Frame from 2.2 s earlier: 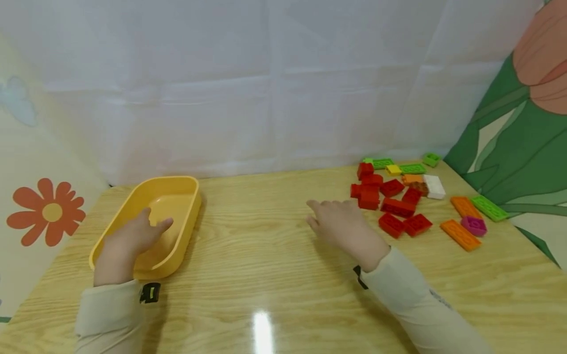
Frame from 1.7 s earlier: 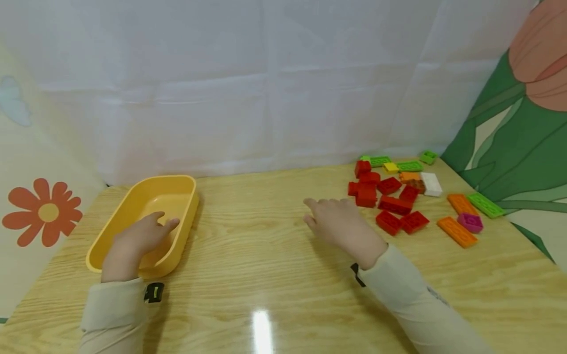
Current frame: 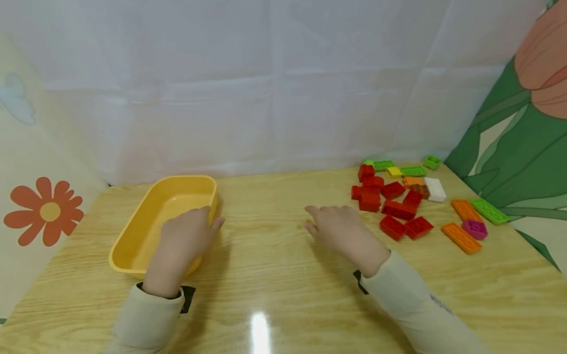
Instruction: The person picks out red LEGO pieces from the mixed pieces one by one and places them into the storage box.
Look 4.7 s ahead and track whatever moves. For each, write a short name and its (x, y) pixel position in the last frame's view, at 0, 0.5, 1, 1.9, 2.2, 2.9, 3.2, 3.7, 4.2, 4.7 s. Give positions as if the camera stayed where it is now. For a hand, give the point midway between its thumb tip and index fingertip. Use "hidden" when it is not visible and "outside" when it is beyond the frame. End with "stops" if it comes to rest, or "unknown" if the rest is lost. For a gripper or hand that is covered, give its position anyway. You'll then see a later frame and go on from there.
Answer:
yellow plastic storage box: (167, 224) (186, 223) (204, 223) (213, 224) (213, 224) (245, 218) (255, 216) (278, 213) (282, 212) (288, 211)
left hand: (227, 221) (252, 219) (270, 227) (220, 207) (193, 232) (217, 228) (228, 216) (252, 215) (258, 210) (261, 213)
right hand: (318, 220) (316, 219) (319, 220) (318, 217) (314, 219) (317, 219) (319, 218) (339, 202) (353, 191) (380, 176)

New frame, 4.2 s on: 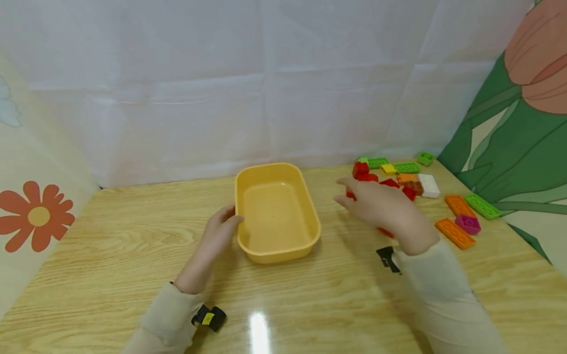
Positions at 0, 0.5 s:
right hand: (347, 189) (374, 173)

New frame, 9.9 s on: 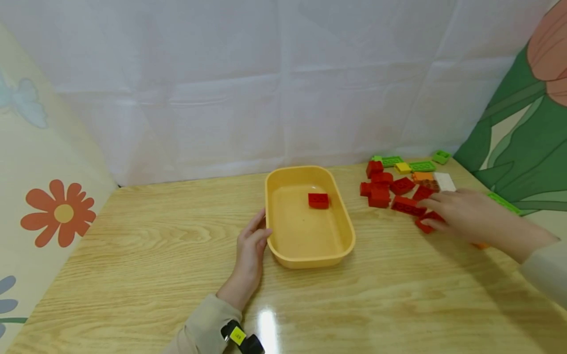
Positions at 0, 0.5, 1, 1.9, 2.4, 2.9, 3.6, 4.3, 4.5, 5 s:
red LEGO brick: (429, 223) (429, 221) (429, 225) (426, 227) (425, 228) (422, 225) (418, 222) (389, 218) (382, 216) (362, 217)
right hand: (436, 219) (434, 224) (435, 231) (436, 229) (436, 232) (436, 228) (424, 219) (395, 214) (387, 211) (370, 213)

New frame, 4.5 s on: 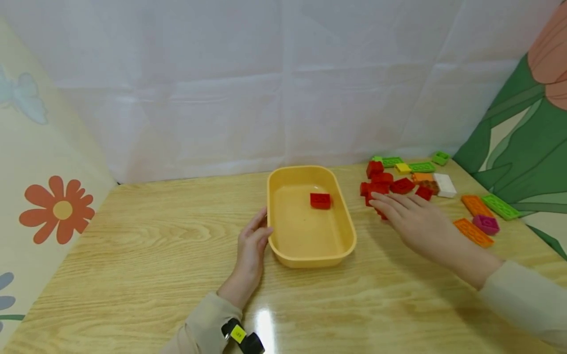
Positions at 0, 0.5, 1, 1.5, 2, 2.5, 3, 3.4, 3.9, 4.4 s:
red LEGO brick: (383, 216) (363, 217) (343, 217) (330, 214) (329, 216) (329, 217) (326, 219) stops
right hand: (387, 211) (370, 213) (350, 213) (336, 212) (336, 216) (336, 220) (338, 224) (338, 221) (336, 225) (335, 229)

